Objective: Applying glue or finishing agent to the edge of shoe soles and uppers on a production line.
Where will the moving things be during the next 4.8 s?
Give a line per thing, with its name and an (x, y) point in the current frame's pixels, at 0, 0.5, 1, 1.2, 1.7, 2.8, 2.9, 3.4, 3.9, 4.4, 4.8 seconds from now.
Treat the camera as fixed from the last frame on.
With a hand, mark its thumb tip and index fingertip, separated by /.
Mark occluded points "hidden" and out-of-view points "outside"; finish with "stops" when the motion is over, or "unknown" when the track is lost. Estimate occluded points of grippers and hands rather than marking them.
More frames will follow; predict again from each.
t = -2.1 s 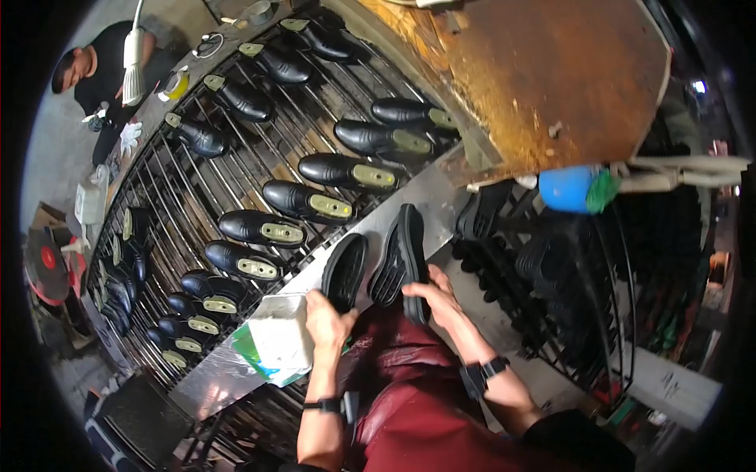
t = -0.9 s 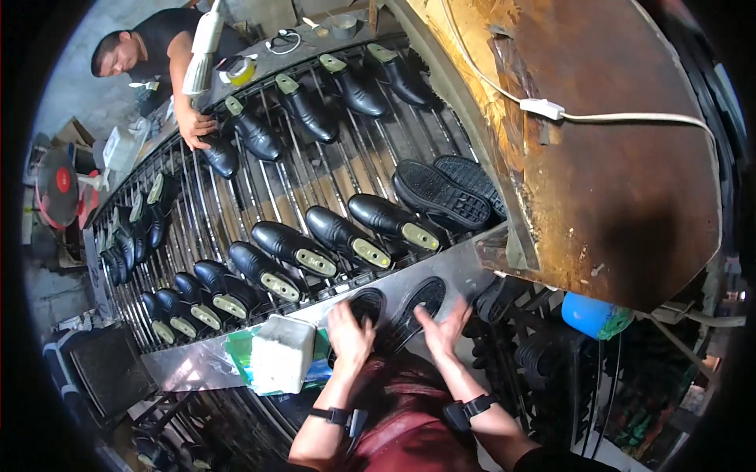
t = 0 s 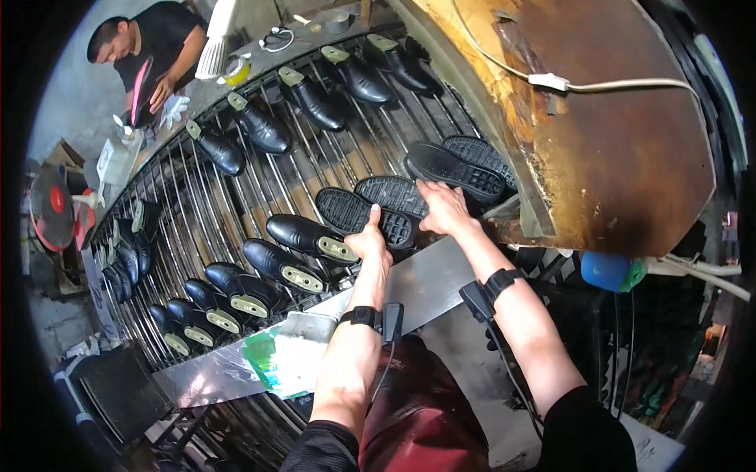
black rubber sole: (360, 216) hidden hidden hidden hidden (387, 213) stops
black rubber sole: (392, 196) hidden hidden hidden hidden (432, 193) stops
black rubber sole: hidden hidden hidden hidden hidden (472, 380) (428, 370) (384, 318) (291, 260) stops
black rubber sole: hidden hidden hidden hidden hidden (511, 382) (488, 367) (456, 268) (367, 265) (318, 234) (322, 231)
left hand: (375, 208)/(358, 222) (409, 279)/(403, 270) (542, 427)/(544, 415) (576, 417)/(569, 408) (530, 423)/(529, 417) (443, 408)/(439, 368) (412, 402)/(397, 361) (401, 344)/(369, 334) (300, 262)/(287, 270) (309, 251)/(301, 259) (340, 283)/(316, 288)
right hand: (423, 229)/(424, 182) (457, 387)/(465, 374) (542, 434)/(530, 434) (574, 429)/(568, 426) (538, 427)/(531, 425) (508, 410)/(511, 385) (488, 395)/(492, 368) (425, 288)/(456, 286) (400, 298)/(408, 257) (360, 254)/(357, 209) (405, 277)/(420, 247)

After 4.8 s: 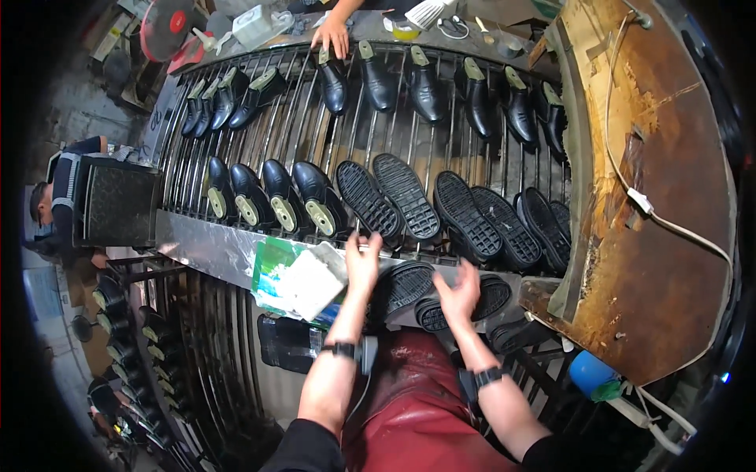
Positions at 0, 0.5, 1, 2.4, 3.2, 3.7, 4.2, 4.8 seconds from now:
black rubber sole: (402, 287) (412, 288) (282, 188) (288, 184) stops
black rubber sole: (470, 301) (469, 304) (300, 179) (328, 186) stops
black rubber sole: hidden hidden (363, 274) (257, 236) (231, 180) (217, 200) (202, 226) (202, 226)
black rubber sole: hidden hidden (412, 284) (397, 278) (246, 188) (235, 208) (222, 234) (222, 234)
white-handled glue brush: hidden hidden hidden hidden hidden hidden (273, 307) (289, 315)
black shoe upper with pink bottom: hidden hidden hidden hidden hidden (152, 327) (159, 327) (180, 324)
left hand: (384, 244)/(360, 235) (399, 331)/(373, 300) (276, 196)/(272, 200) (276, 278)/(260, 241) (229, 178)/(234, 175) (198, 316)/(190, 312) (140, 327)/(144, 323) (181, 329)/(177, 314)
right hand: (437, 276)/(465, 262) (454, 310)/(471, 315) (317, 232)/(341, 200) (353, 331)/(392, 303) (250, 209)/(274, 180) (242, 312)/(242, 292) (287, 322)/(295, 319) (293, 315)/(294, 314)

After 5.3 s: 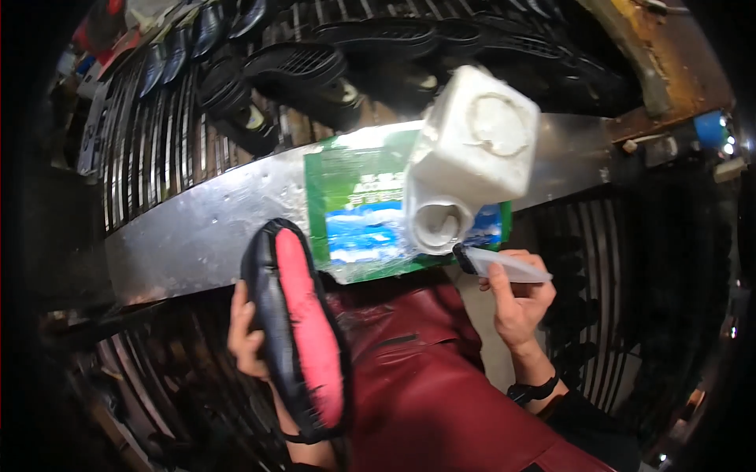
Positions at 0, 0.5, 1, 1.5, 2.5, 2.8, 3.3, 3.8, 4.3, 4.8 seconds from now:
white-handled glue brush: (501, 264) (347, 267) (336, 224) (377, 394) (364, 363) (362, 233) (467, 234) (448, 232) (417, 396) (419, 406)
black shoe upper with pink bottom: (295, 328) (303, 305) (301, 309) (304, 314) (286, 274) (251, 201) (317, 281) (353, 307) (321, 305) (304, 316)
left hand: (277, 310)/(250, 297) (300, 313)/(295, 306) (304, 308)/(297, 301) (293, 302)/(288, 288) (275, 269)/(258, 218) (276, 250)/(248, 194) (304, 330)/(288, 278) (326, 356)/(320, 298) (290, 311)/(309, 281) (261, 301)/(286, 281)
right hand: (495, 266)/(501, 262) (344, 274)/(341, 263) (331, 229)/(334, 222) (385, 393)/(365, 386) (368, 364)/(352, 346) (364, 248)/(355, 230) (464, 231)/(464, 228) (457, 218)/(446, 227) (407, 402)/(407, 387) (415, 406)/(397, 399)

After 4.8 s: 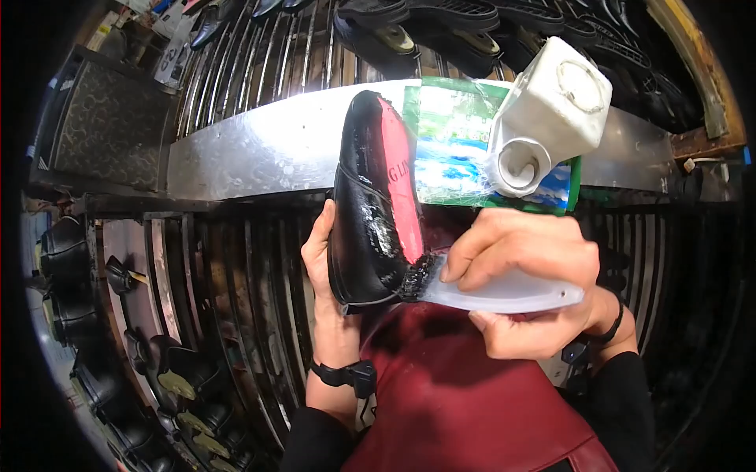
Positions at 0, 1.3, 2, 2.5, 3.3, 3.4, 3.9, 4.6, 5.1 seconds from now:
white-handled glue brush: (494, 291) (486, 156) (544, 175) (521, 182) (421, 160) (421, 177) (466, 258) (465, 197) (540, 165)
black shoe upper with pink bottom: (374, 203) (290, 49) (331, 39) stops
black shoe upper with pink bottom: hidden hidden (183, 374) (337, 246) (361, 223) (361, 225) (371, 226) (359, 162) (349, 145)
left hand: (323, 204)/(354, 187) (314, 30)/(276, 52) (176, 382)/(176, 376) (333, 232)/(283, 210) (353, 226)/(348, 211) (353, 225)/(348, 209) (355, 216)/(349, 189) (362, 172)/(336, 118) (337, 200)/(318, 152)
right hand: (481, 308)/(469, 285) (505, 140)/(497, 149) (539, 166)/(539, 165) (538, 164)/(526, 171) (406, 142)/(408, 150) (411, 162)/(412, 169) (452, 277)/(445, 261) (452, 215)/(442, 182) (535, 156)/(532, 157)

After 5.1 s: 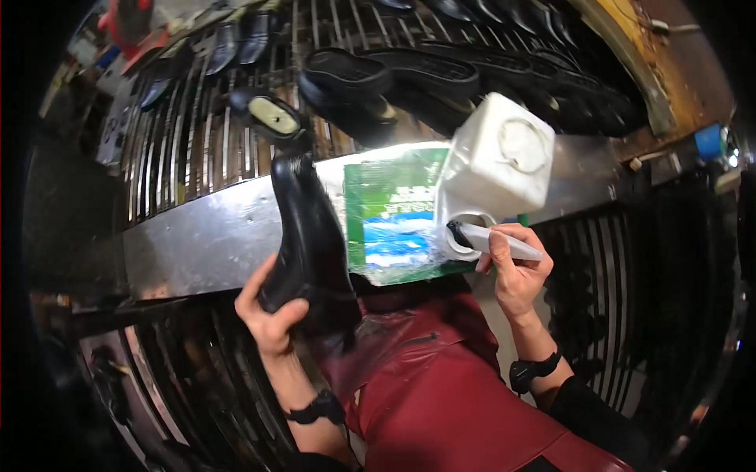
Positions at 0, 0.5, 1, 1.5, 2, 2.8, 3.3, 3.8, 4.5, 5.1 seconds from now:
white-handled glue brush: (494, 241) (477, 244) (447, 374) (452, 380) (423, 206) (442, 247) (474, 236) (498, 244) (392, 289) (385, 270)
black shoe upper with pink bottom: (310, 254) (380, 319) (362, 312) (342, 306) (337, 284) (250, 138) (268, 129) stops
black shoe upper with pink bottom: hidden hidden hidden hidden hidden hidden (192, 462) (222, 449) (337, 314) (338, 318)
left hand: (307, 302)/(279, 253) (360, 362)/(343, 315) (329, 331)/(337, 298) (302, 304)/(325, 289) (309, 306)/(315, 284) (256, 107)/(237, 116) (208, 461)/outside (241, 470)/(222, 442) (325, 312)/(323, 309) (328, 309)/(325, 304)
right hand: (489, 234)/(485, 233) (498, 225)/(484, 233) (435, 378)/(437, 370) (443, 391)/(438, 377) (414, 229)/(399, 211) (458, 229)/(451, 241) (493, 222)/(482, 220) (492, 240)/(494, 235) (392, 283)/(388, 280) (376, 270)/(375, 271)

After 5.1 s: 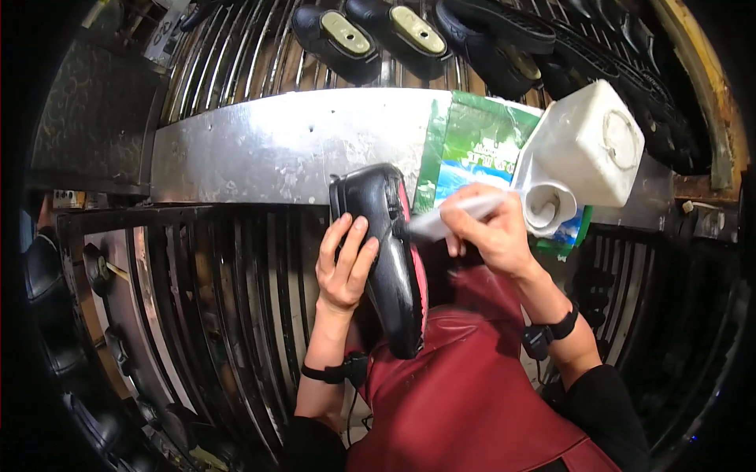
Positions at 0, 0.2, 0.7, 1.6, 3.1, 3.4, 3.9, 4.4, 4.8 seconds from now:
white-handled glue brush: (455, 215) (470, 302) (488, 282) (496, 189) (517, 327) (516, 361) (550, 202) (513, 223) (547, 210)
black shoe upper with pink bottom: (382, 257) (385, 256) (392, 261) (359, 131) (407, 237) (401, 233) (392, 218) (328, 158) (300, 54)
left hand: (371, 246)/(372, 239) (370, 240)/(371, 229) (370, 243)/(373, 215) (352, 189)/(341, 121) (373, 248)/(388, 222) (359, 235)/(390, 224) (393, 240)/(392, 207) (281, 160)/(304, 142) (317, 27)/(284, 32)
right hand: (446, 212)/(442, 213) (460, 314)/(458, 295) (489, 284)/(483, 282) (489, 209)/(487, 187) (511, 334)/(512, 321) (500, 370)/(508, 355) (542, 225)/(521, 190) (532, 212)/(525, 222) (561, 205)/(549, 207)

